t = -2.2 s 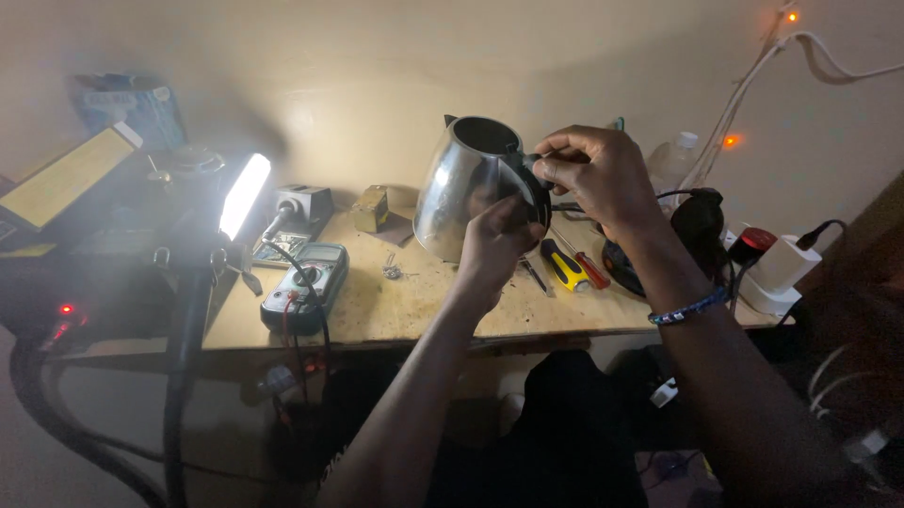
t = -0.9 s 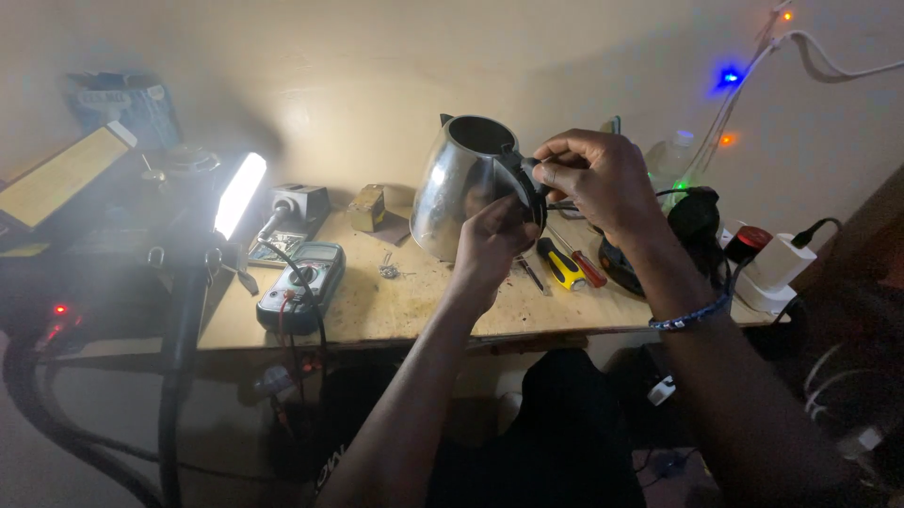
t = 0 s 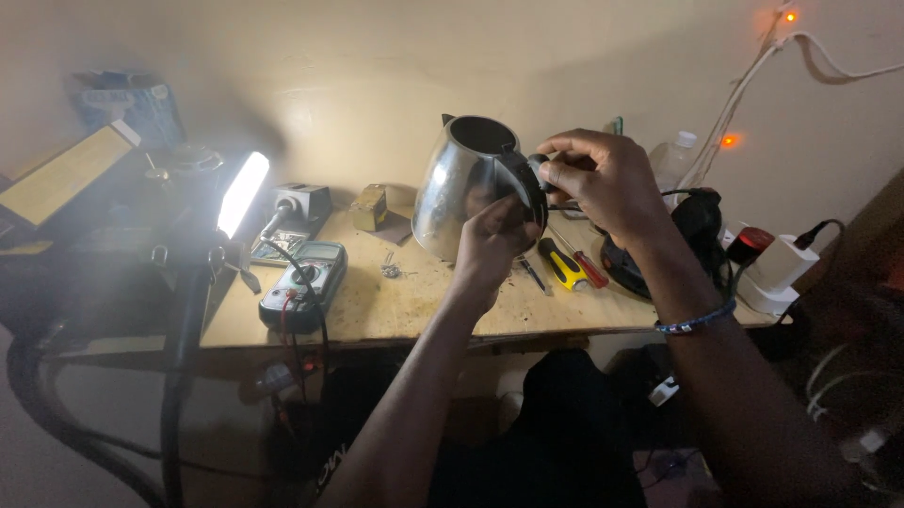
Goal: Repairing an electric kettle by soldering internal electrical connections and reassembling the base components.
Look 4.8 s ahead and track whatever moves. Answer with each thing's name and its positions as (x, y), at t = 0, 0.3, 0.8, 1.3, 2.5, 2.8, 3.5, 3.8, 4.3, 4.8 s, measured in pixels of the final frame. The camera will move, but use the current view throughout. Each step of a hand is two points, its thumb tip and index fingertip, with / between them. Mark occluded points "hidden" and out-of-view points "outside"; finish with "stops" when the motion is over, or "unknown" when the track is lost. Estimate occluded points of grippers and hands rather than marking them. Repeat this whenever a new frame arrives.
curved black handle cover with attached lid: (706, 244) (706, 244) (706, 244) (706, 244) (706, 244) (706, 244) (706, 244) (706, 244) (718, 260) (724, 263)
small black switch piece: (537, 165) (531, 167) (531, 169) (516, 172) hidden hidden hidden hidden hidden hidden
left hand: (546, 220)/(538, 193) (542, 223)/(534, 196) (544, 221)/(536, 193) (533, 226)/(526, 197) (489, 164)/(499, 184) (487, 154)/(499, 177) (483, 140)/(495, 176) (490, 143)/(499, 177) (484, 149)/(488, 176) (493, 151)/(498, 184)
right hand: (542, 166)/(539, 148) (538, 174)/(535, 155) (531, 173)/(531, 158) (509, 178)/(519, 166) (614, 213)/(609, 201) (664, 259)/(662, 249) (662, 267)/(671, 272) (654, 267)/(662, 274) (689, 284)/(727, 293) (691, 283)/(724, 298)

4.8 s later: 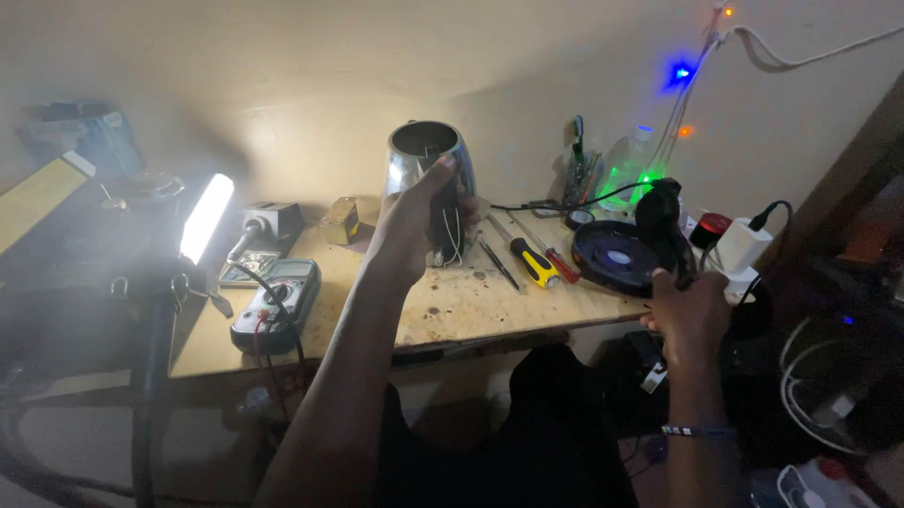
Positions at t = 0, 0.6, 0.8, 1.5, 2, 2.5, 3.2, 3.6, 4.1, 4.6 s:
stainless steel kettle body: (431, 190) (432, 190) (431, 190) (430, 190) (431, 187) (429, 187) (432, 189) (432, 189) (428, 171) (425, 170)
small black switch piece: hidden hidden hidden hidden (462, 179) (494, 158) (486, 268) (490, 263) stops
left hand: (452, 159)/(462, 190) (462, 161)/(469, 189) (465, 163)/(471, 190) (455, 166)/(463, 192) (456, 162)/(472, 194) (423, 168)/(464, 192) (413, 236)/(421, 246) (443, 278)/(439, 237) (451, 239)/(436, 223) (399, 209)/(392, 197)
right hand: (657, 271)/(690, 284) (678, 271)/(721, 285) (668, 276)/(696, 282) (628, 263)/(630, 257) (469, 223)/(469, 165) (480, 185)/(484, 145) (487, 276)/(474, 259) (497, 268)/(486, 257) (514, 264)/(507, 251) (532, 226)/(532, 210)

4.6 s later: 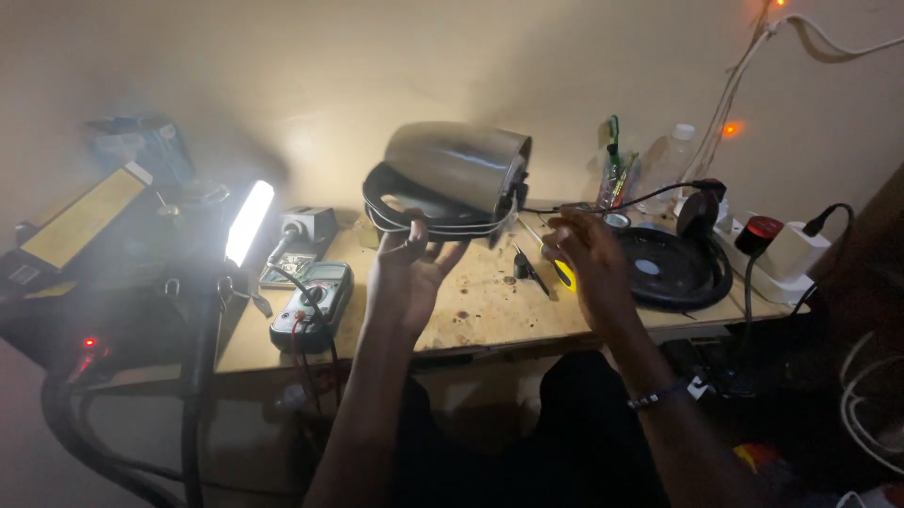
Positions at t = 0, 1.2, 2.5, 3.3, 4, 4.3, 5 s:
stainless steel kettle body: (452, 176) (470, 227) stops
round black plastic base cover: (655, 264) (655, 264) (655, 264) (655, 264) (655, 264) (655, 261) (695, 216)
left hand: (426, 216)/(420, 203) (396, 231)/(410, 248) (441, 274)/(440, 267) (453, 275)/(444, 266) stops
right hand: (561, 231)/(561, 214) (524, 264)/(529, 241) (532, 263)/(534, 247) (652, 236)/(657, 230) (686, 268)/(672, 254) (681, 275)/(673, 264) (721, 215)/(722, 218)

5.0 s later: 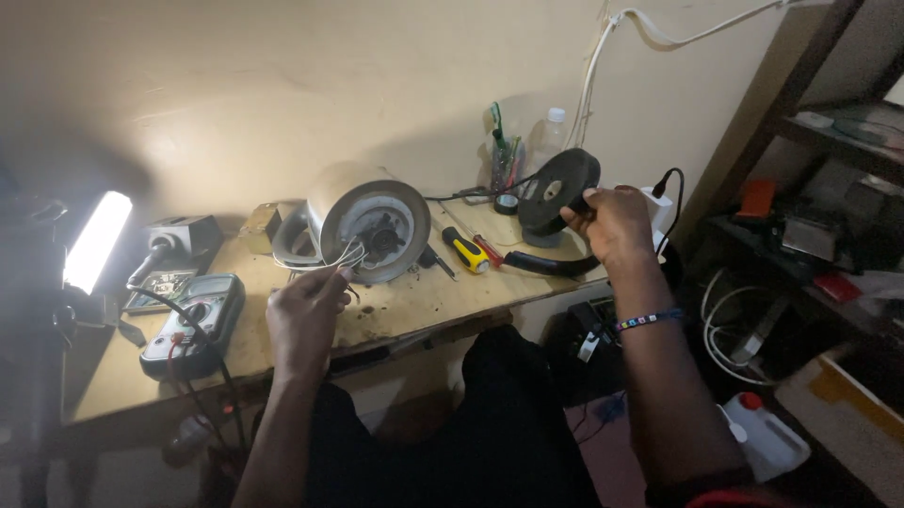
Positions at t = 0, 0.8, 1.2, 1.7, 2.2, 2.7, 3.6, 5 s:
round black plastic base cover: (557, 190) (476, 183) (415, 312) (389, 315) (390, 317) (390, 317) (394, 312) (380, 306)
left hand: (350, 272)/(341, 268) (350, 268)/(349, 268) (322, 259)/(326, 260) (337, 266)/(338, 270) (347, 271)/(336, 272) (352, 274)/(345, 273) (321, 308)/(324, 276) (322, 314)/(338, 286)
right hand: (590, 189)/(591, 192) (532, 212)/(528, 210) (481, 300)/(474, 306) (459, 292)/(453, 295) (458, 292)/(456, 283) (449, 280)/(442, 270) (372, 286)/(348, 282) (356, 275)/(345, 270)

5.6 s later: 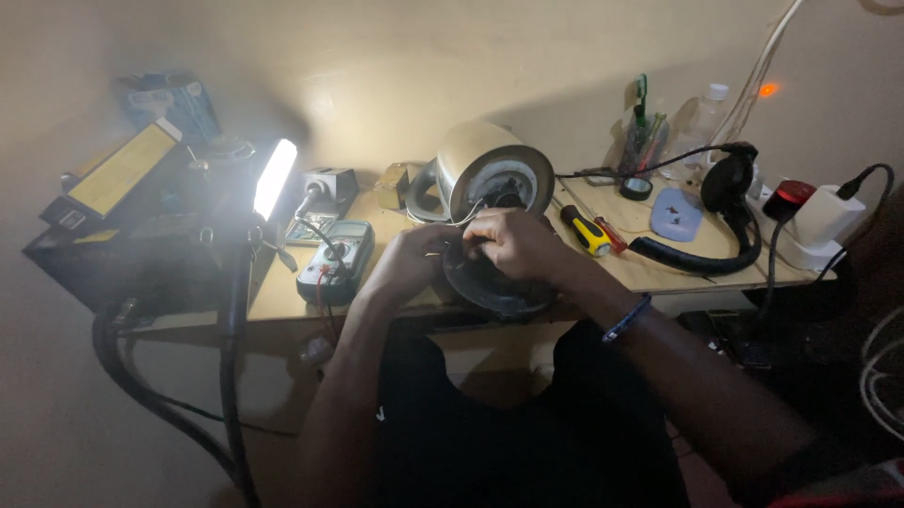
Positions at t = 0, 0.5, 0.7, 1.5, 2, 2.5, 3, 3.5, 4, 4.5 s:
round black plastic base cover: (500, 274) (502, 274) (505, 269) (515, 260) (512, 266) (504, 259) (504, 252) (501, 262) (494, 243) (496, 246)
left hand: (450, 269)/(473, 233) (459, 278)/(468, 245) (464, 273)/(469, 245) (467, 274)/(471, 252) (447, 265)/(463, 247) (466, 287)/(472, 244) (463, 269)/(462, 246) (457, 261)/(461, 254) (449, 249)/(454, 236) (451, 249)/(452, 242)
right hand: (475, 248)/(470, 253) (485, 251)/(476, 258) (495, 254)/(484, 263) (536, 314)/(519, 248) (527, 320)/(524, 285) (523, 275)/(514, 262) (471, 245)/(463, 239) (481, 253)/(466, 254) (474, 235)/(454, 239) (468, 246)/(454, 244)

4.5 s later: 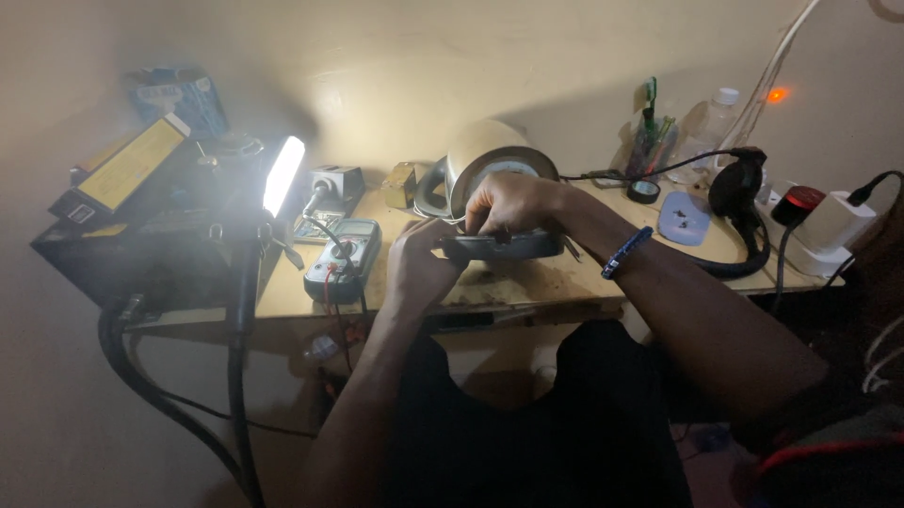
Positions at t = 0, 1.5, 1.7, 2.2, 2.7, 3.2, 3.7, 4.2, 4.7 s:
stainless steel kettle body: (499, 171) (499, 171) (499, 171) (488, 178) stops
round black plastic base cover: (504, 244) (507, 194) (507, 193) (514, 200) (505, 200) stops
left hand: (458, 246)/(459, 239) (532, 241)/(518, 234) (529, 234)/(515, 234) (510, 244)/(500, 238) (490, 234)/(458, 212) (476, 229)/(451, 218) (476, 229)/(454, 220) (471, 225)/(453, 217) (468, 224)/(444, 208)
right hand: (475, 243)/(461, 241) (508, 198)/(500, 128) (504, 205)/(490, 126) (513, 201)/(494, 137) (510, 200)/(510, 133) (513, 234)/(506, 219) (512, 241)/(520, 238) (517, 229)/(514, 210) (532, 199)/(556, 162)

